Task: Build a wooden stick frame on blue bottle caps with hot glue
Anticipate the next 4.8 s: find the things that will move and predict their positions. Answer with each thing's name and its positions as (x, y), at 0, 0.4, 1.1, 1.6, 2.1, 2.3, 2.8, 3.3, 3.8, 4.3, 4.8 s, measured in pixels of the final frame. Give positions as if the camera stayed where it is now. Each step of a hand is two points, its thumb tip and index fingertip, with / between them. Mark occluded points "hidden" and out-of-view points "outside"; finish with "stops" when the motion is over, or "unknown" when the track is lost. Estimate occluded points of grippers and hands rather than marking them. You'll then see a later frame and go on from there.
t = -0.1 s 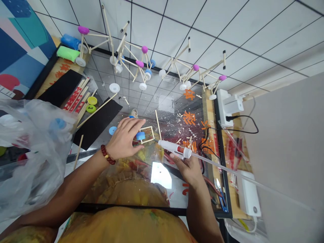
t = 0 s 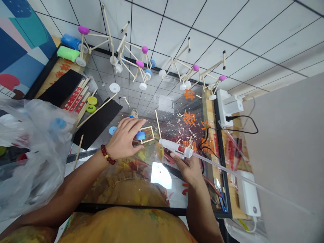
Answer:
white hot glue gun: (178, 148) (177, 147) (177, 149) (184, 149) (183, 143) (185, 142) (177, 133) (177, 136) (178, 134) (175, 131) (172, 129)
right hand: (171, 153)/(168, 148) (170, 153)/(167, 150) (171, 153)/(170, 153) (175, 153)/(173, 153) (178, 147)/(175, 142) (179, 145)/(174, 141) (172, 136)/(167, 136) (171, 137)/(168, 142) (173, 135)/(170, 143) (169, 134)/(168, 135) (167, 133)/(169, 136)

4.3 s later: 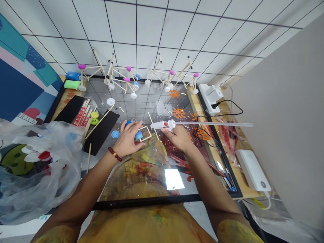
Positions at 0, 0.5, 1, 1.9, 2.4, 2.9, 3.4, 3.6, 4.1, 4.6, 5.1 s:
white hot glue gun: (165, 125) (163, 124) (164, 124) (164, 125) (169, 126) (196, 114) (193, 111) (194, 113) stops
right hand: (162, 129)/(163, 131) (161, 128)/(164, 132) (161, 128)/(164, 130) (161, 128)/(163, 129) (166, 129)/(166, 133) (191, 118)/(185, 118) (187, 114)/(186, 114) (191, 117)/(191, 124) (164, 132)/(156, 131) (159, 134)/(148, 130) (157, 133)/(148, 130)

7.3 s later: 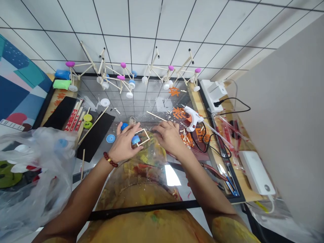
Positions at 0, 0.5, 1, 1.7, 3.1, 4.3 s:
right hand: (155, 134)/(151, 132) (149, 143)/(147, 134) (149, 143)/(147, 135) (149, 143)/(147, 135) (148, 142)/(147, 135) (157, 144)/(155, 136)

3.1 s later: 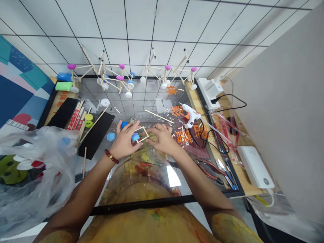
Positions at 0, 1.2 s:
right hand: (148, 140)/(146, 133) (156, 140)/(154, 133)

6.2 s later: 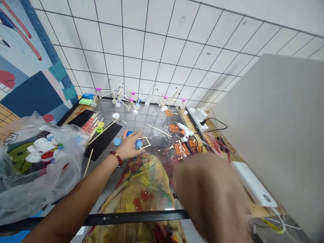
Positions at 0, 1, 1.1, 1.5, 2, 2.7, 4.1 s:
left hand: (144, 150)/(144, 131) (144, 150)/(144, 131) (144, 150)/(144, 131) (144, 150)/(144, 132) (144, 151)/(145, 141) (146, 148)/(146, 148) (146, 147)/(145, 137)
right hand: (159, 169)/(153, 164) (150, 148)/(149, 143) stops

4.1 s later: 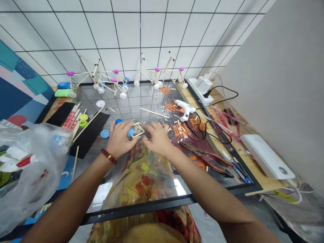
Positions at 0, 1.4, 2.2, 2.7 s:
right hand: (144, 136)/(141, 129) (141, 127)/(141, 129) (148, 124)/(145, 126) (149, 129)/(144, 129)

